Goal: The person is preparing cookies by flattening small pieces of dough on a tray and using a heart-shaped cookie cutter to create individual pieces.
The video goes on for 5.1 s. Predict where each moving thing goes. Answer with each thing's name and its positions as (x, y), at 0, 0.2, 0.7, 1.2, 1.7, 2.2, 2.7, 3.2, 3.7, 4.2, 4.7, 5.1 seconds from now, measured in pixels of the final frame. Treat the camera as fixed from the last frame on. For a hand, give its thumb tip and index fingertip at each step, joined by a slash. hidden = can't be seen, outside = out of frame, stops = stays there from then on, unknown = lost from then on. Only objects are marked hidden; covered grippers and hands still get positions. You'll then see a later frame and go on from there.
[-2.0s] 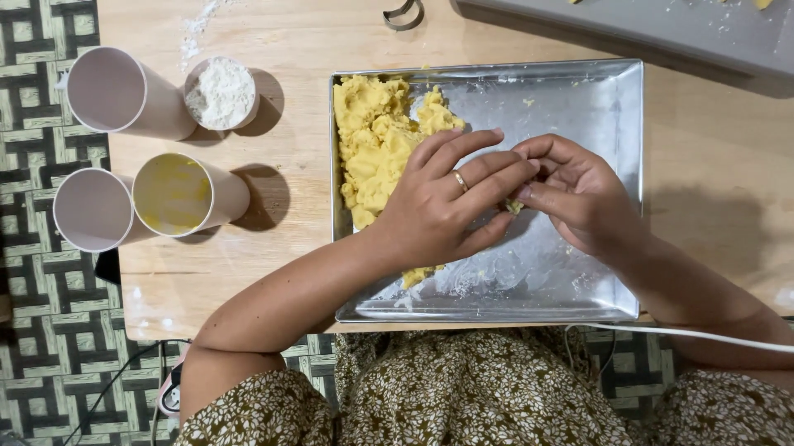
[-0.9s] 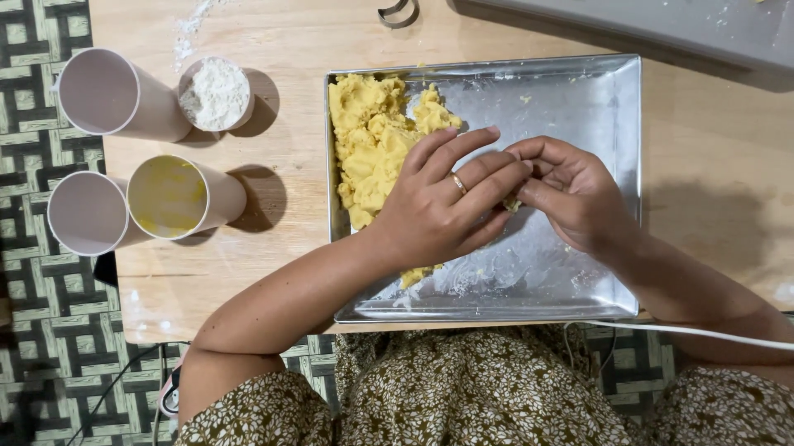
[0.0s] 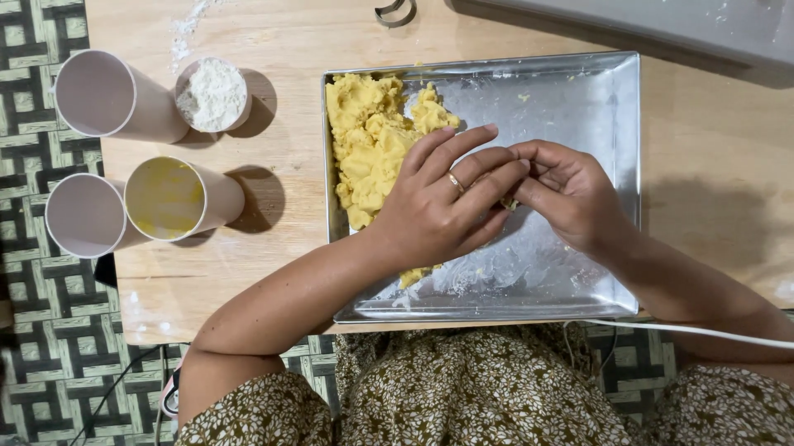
heart-shaped metal cookie cutter: (509, 199) (509, 203) (509, 200) (514, 197) (409, 184) (368, 157) (362, 150) (364, 154) (365, 153) (366, 151) (359, 140) (363, 139)
cut yellow dough cookie: (509, 202) (511, 205) (522, 189) (532, 174) (541, 160) outside outside outside outside stops
left hand: (516, 202)/(521, 167) (520, 206)/(523, 168) (520, 200)/(524, 163) (521, 203)/(524, 169) (420, 206)/(395, 156) (382, 179)/(355, 132) (372, 174)/(347, 130) (376, 175)/(354, 131) (376, 176)/(353, 130) (379, 175)/(355, 129) (370, 157)/(348, 113) (374, 160)/(352, 116)
right hand: (507, 181)/(493, 167) (503, 184)/(491, 170) (511, 196)/(492, 159) (534, 189)/(497, 140) (548, 159)/(523, 147) outside outside outside outside outside (629, 150)/(613, 99) (636, 257)/(626, 200)

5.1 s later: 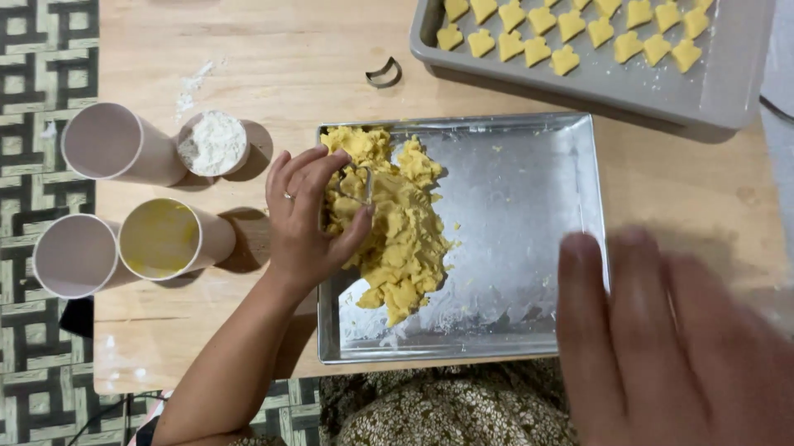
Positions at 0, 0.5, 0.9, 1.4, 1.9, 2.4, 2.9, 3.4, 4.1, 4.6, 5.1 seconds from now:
small round lump of yellow dough: hidden hidden (404, 155) (411, 169) (461, 184) (467, 197) (506, 170) (525, 175) (531, 176) (513, 171) (527, 175)
left hand: (364, 203)/(344, 164) (367, 199)/(338, 146) (372, 202)/(344, 148) (369, 199)/(341, 146) (368, 198)/(342, 147) (371, 204)/(350, 159) stops
right hand: (596, 284)/(584, 236) (429, 198)/(404, 161) (420, 191)/(400, 172) (425, 193)/(416, 179) (473, 181)/(465, 177) (488, 218)/(462, 180) (517, 171)/(487, 150) (516, 164)/(494, 162) (516, 167)/(500, 172) (518, 176)/(491, 157) (508, 187)/(498, 183)

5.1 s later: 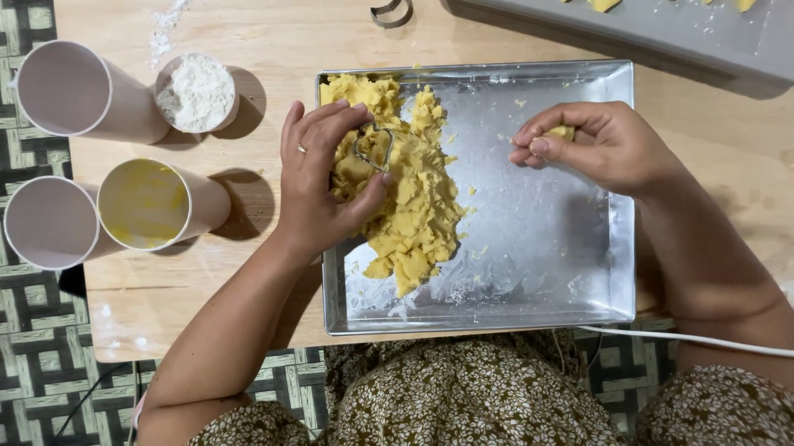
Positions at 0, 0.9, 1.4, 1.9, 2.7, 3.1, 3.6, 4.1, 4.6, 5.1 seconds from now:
small round lump of yellow dough: (558, 135) (534, 129) (540, 137) (545, 141) (570, 126) (567, 124) (549, 122) (555, 131) (533, 143) (513, 159)
right hand: (535, 149)/(523, 144) (550, 135)/(520, 107) (547, 136)/(521, 122) (530, 159)/(517, 143) (554, 128)/(545, 128) (548, 142)/(538, 128) (552, 158)/(524, 101) (539, 161)/(523, 125) (549, 162)/(511, 127) (518, 176)/(499, 150)

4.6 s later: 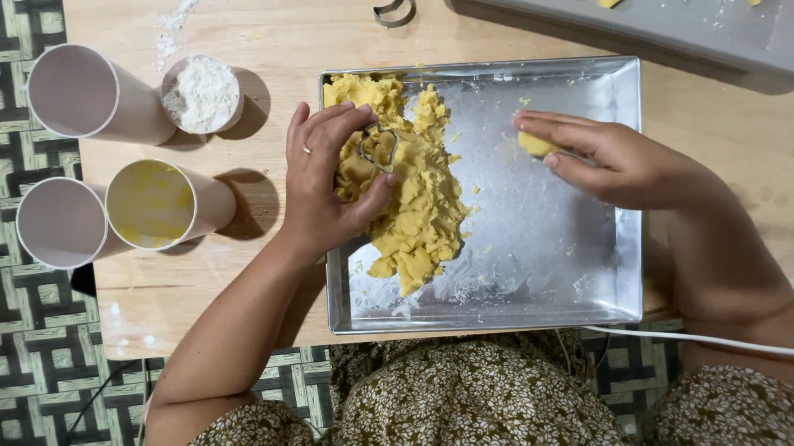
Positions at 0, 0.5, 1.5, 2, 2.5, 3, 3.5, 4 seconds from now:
small round lump of yellow dough: (537, 141) (517, 158) (529, 141) stops
right hand: (553, 161)/(515, 126) (522, 175)/(504, 149) (517, 208)/(523, 133) (520, 190)/(542, 106) (511, 204)/(528, 120) (508, 200)/(519, 117) (516, 191)/(534, 108) (512, 223)/(527, 137)

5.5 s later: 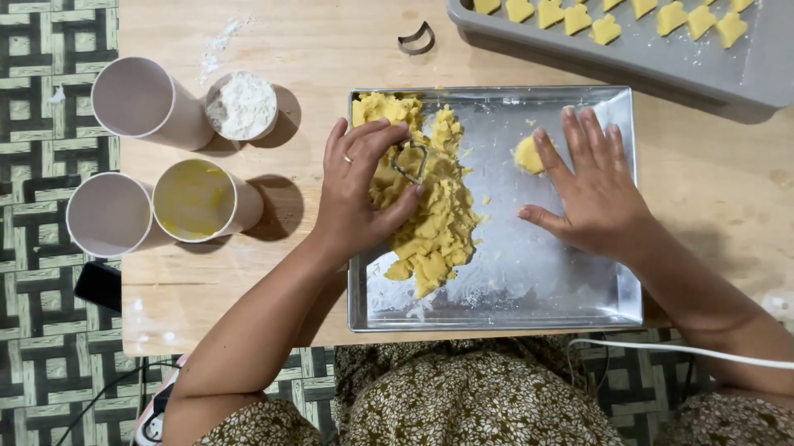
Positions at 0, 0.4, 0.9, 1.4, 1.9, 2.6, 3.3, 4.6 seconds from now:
right hand: (520, 209)/(537, 129) (514, 218)/(517, 142) (515, 211)/(522, 137) (525, 200)/(541, 125) (527, 203)/(550, 130) (526, 216)/(537, 136) (526, 207)/(543, 125) (528, 219)/(518, 134)

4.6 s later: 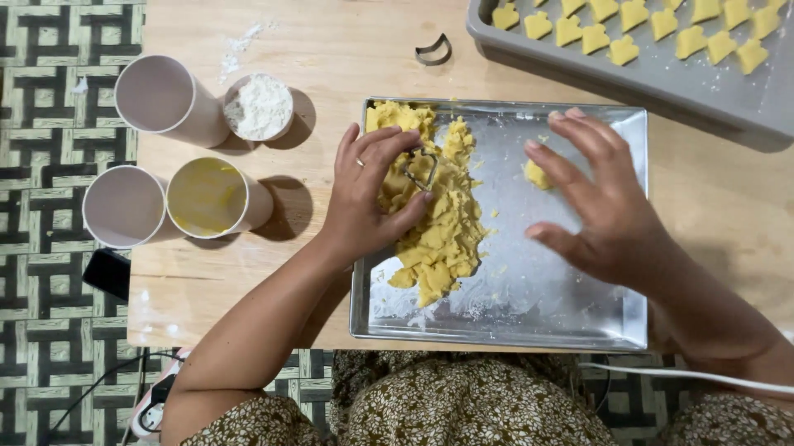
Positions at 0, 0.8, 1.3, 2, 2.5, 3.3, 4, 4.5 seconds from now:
heart-shaped metal cookie cutter: (418, 168) (403, 160) (404, 160) (431, 190) (436, 192) (454, 210) (464, 207) (471, 200)
left hand: (427, 194)/(417, 141) (416, 182)/(391, 124) (419, 181)/(389, 114) (441, 209)/(427, 152) (442, 210)/(431, 157) (464, 224)/(420, 174) (458, 225)/(452, 194) (455, 225)/(452, 192)
right hand: (536, 235)/(530, 149) (447, 248)/(429, 160) (450, 272)/(434, 180) (476, 207)/(475, 200) (471, 225)/(465, 197) (460, 239)/(475, 159) (475, 228)/(484, 151) (477, 222)/(492, 144)

